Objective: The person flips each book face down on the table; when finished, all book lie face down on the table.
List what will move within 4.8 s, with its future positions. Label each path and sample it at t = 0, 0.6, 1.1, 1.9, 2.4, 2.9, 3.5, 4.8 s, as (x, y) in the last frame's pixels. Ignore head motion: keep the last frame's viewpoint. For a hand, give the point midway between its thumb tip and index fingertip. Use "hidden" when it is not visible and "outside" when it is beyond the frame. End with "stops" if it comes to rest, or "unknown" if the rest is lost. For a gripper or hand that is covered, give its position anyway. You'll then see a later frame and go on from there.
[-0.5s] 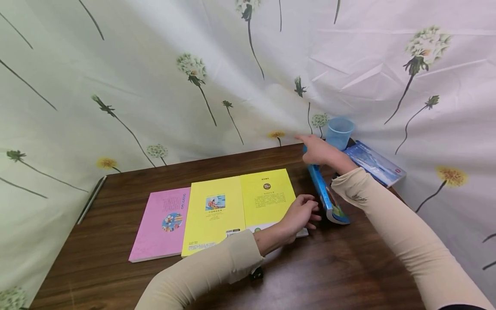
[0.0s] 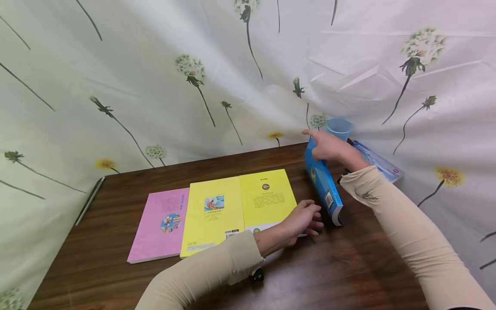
blue book: (323, 183) (323, 179) (326, 179) (329, 180) (330, 187) (331, 190) (329, 196) (327, 198)
left hand: (307, 204) (305, 206) (306, 208) (301, 209) (299, 212) (299, 213) (301, 217) (305, 223)
right hand: (299, 141) (308, 136) (314, 134) (320, 140) (322, 148) (324, 154) (322, 163) (322, 169)

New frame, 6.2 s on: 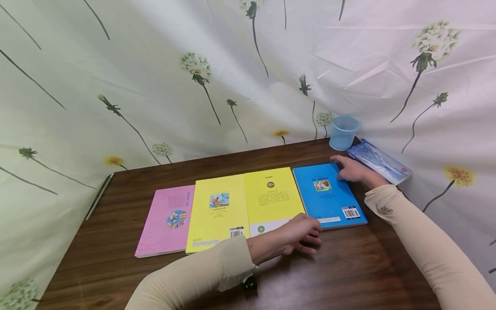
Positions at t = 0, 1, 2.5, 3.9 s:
left hand: (312, 229) (312, 229) (184, 123) (183, 128)
right hand: (323, 167) (321, 166) (295, 122) (277, 106)

